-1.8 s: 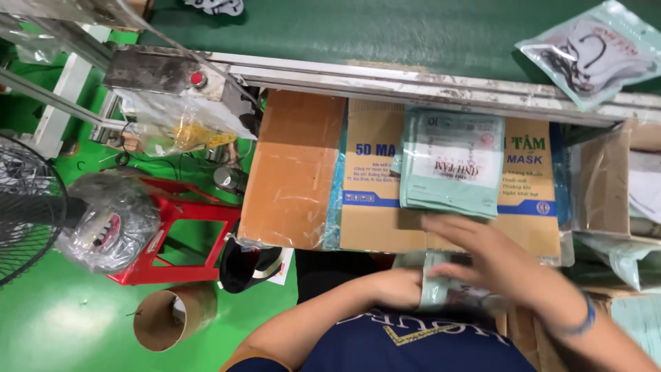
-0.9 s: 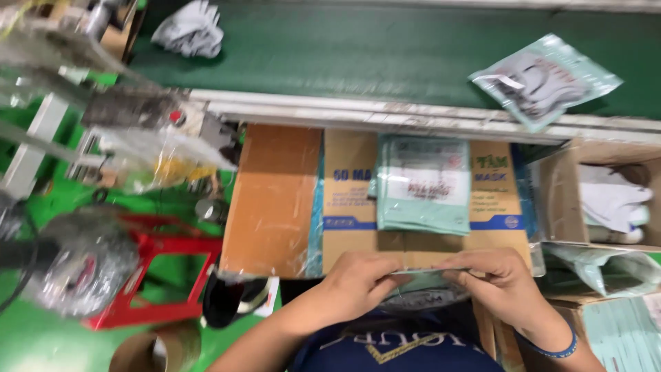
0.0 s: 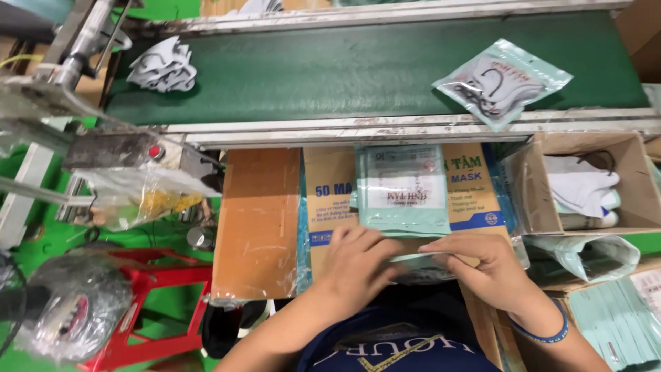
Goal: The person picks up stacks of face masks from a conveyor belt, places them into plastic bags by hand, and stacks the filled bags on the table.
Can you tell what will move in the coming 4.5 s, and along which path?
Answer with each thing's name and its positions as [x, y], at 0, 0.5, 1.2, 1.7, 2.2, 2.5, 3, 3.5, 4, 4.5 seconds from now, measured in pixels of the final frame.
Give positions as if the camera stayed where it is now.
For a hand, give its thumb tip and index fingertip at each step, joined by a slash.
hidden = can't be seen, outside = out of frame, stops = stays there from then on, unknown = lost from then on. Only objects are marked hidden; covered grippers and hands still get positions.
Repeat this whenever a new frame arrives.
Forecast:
mint-green plastic bag of masks: [418, 259] [397, 315] [509, 54] stops
stack of grey face masks: [162, 67] [162, 67] [162, 67] [162, 67] [203, 37] [162, 4] [181, 248] [208, 253] [214, 259] [193, 259]
left hand: [396, 270]/[393, 258] [371, 313]/[353, 305] [353, 198]/[338, 177] [324, 148]/[309, 114] [254, 73]/[270, 54] [285, 90]/[253, 39] [295, 258]/[263, 196] [295, 248]/[278, 216] [298, 248]/[284, 219] [295, 229]/[272, 215]
right hand: [447, 261]/[428, 250] [439, 295]/[417, 288] [457, 187]/[464, 171] [438, 194]/[438, 177] [456, 214]/[456, 194] [372, 198]/[388, 143] [311, 235]/[299, 201] [316, 266]/[298, 221] [311, 245]/[307, 223] [316, 233]/[308, 226]

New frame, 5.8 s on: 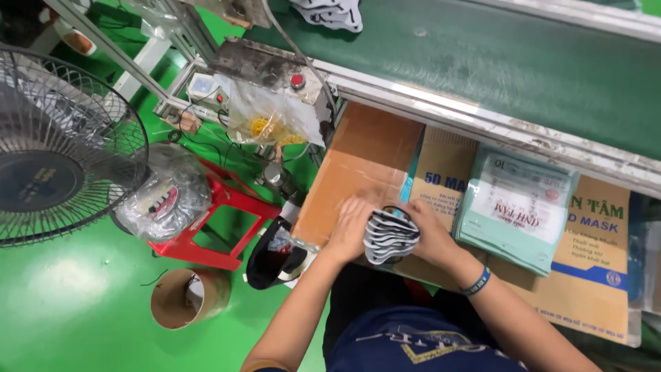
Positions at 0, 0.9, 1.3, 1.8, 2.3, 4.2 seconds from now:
stack of grey face masks: [390, 235] [478, 306] [484, 312] [488, 218] [498, 318] hidden
mint-green plastic mask bag: [518, 210] [512, 203] [535, 226] [561, 231] [502, 311] hidden
stack of grey face masks: [328, 13] [328, 13] [328, 13] [328, 13] hidden [387, 18]
left hand: [379, 227]/[379, 207] [446, 296]/[470, 284] [458, 299]/[477, 276] [475, 226]/[476, 217] [480, 304]/[479, 292] [394, 32]/[420, 14]
right hand: [397, 241]/[399, 205] [502, 247]/[504, 243] [511, 232]/[499, 224] [478, 242]/[491, 205] [495, 289]/[490, 273] outside

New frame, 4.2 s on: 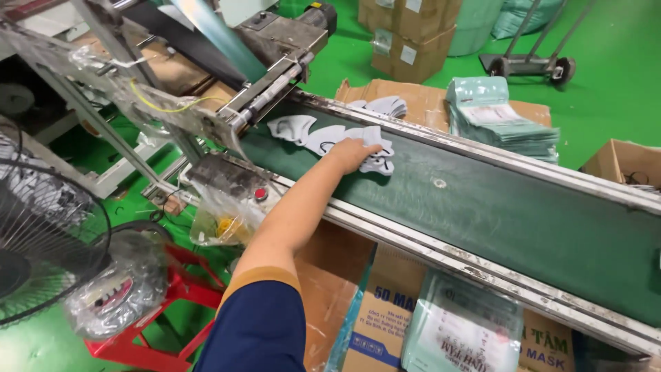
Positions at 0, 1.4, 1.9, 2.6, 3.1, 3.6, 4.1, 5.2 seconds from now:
stack of grey face masks: [353, 148] [352, 336] [373, 345] [353, 320] outside outside [449, 370] outside
mint-green plastic mask bag: [465, 333] [465, 333] [465, 333] [465, 333] [475, 336] [474, 370] [465, 362] outside
left hand: [358, 160]/[379, 148] [344, 357]/[344, 303] outside/[352, 313] [345, 328]/[345, 309] outside [396, 370]/[415, 353] outside/[436, 371] outside
right hand: [627, 339]/[630, 326] [368, 365]/[374, 319] [369, 364]/[364, 348] outside outside/[466, 356] [462, 370]/[450, 354] outside/[420, 370] outside

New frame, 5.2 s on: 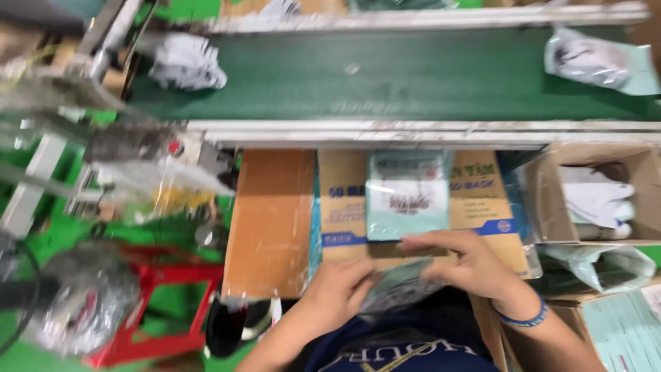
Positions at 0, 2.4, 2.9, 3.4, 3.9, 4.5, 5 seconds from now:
mint-green plastic mask bag: [401, 289] [493, 83] stops
stack of grey face masks: [187, 62] [237, 24] [322, 203] [299, 232] [313, 241] [296, 233] [289, 241]
left hand: [376, 282]/[376, 273] [252, 58]/[245, 40] [339, 231]/[308, 177] [313, 258]/[293, 209] [311, 250]/[299, 221] [306, 247]/[294, 222] [297, 251]/[279, 220]

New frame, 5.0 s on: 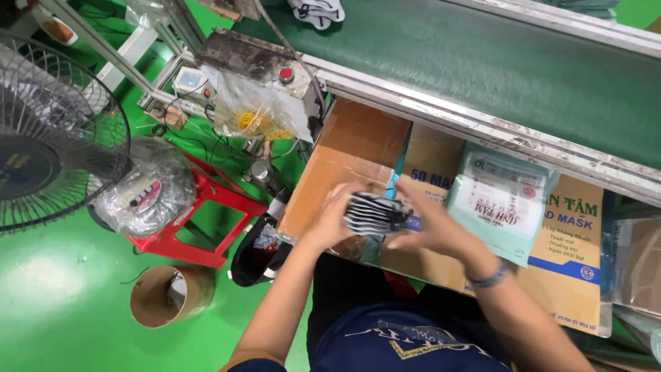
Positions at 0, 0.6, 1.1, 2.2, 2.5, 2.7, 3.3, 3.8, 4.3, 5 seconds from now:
stack of grey face masks: [376, 214] [384, 223] [413, 216] [464, 266] [463, 228] [460, 222] [488, 293] [483, 298] [472, 282] [511, 242]
mint-green plastic mask bag: [501, 204] [501, 204] [501, 204] [505, 234] [537, 223] [507, 222] [494, 285] [488, 288] [477, 272] [519, 235]
left hand: [368, 225]/[364, 190] [380, 234]/[376, 190] [407, 258]/[413, 210] [448, 270]/[462, 255] [453, 240]/[455, 223] [444, 232]/[447, 225] [458, 273]/[459, 259] [465, 274]/[471, 258] [469, 255]/[459, 248] [502, 234]/[497, 223]
right hand: [395, 243]/[400, 181] [387, 238]/[395, 212] [412, 249]/[405, 235] [504, 248]/[488, 237] [480, 235]/[489, 207] [454, 252]/[466, 221] [486, 271]/[480, 258] [493, 278]/[485, 266] [525, 259]/[510, 258] [525, 237]/[517, 222]

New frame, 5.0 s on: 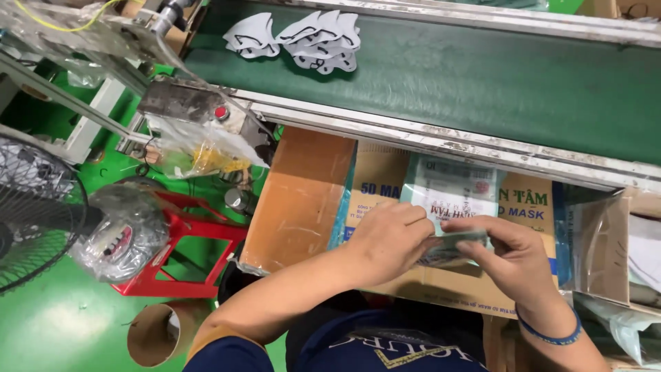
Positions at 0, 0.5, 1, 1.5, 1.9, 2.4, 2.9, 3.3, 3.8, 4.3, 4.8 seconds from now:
stack of grey face masks: [449, 252] [438, 273] hidden hidden hidden hidden hidden hidden hidden hidden hidden
mint-green plastic mask bag: [449, 247] [438, 267] [561, 158] [637, 90] hidden hidden hidden hidden hidden hidden hidden
stack of grey face masks: [321, 41] [321, 41] [321, 41] [321, 29] [398, 157] [344, 231] [348, 243] [351, 248] [343, 236] [340, 237] [352, 246]
left hand: [437, 246]/[428, 237] [412, 258]/[403, 248] [371, 115]/[369, 76] [332, 36]/[333, 28] [390, 188]/[373, 147] [349, 254]/[328, 193] [343, 256]/[336, 225] [340, 249]/[333, 215] [337, 244]/[331, 222] [332, 247]/[323, 210] [343, 244]/[333, 213]
right hand: [465, 242]/[455, 229] [485, 257]/[472, 244] unknown

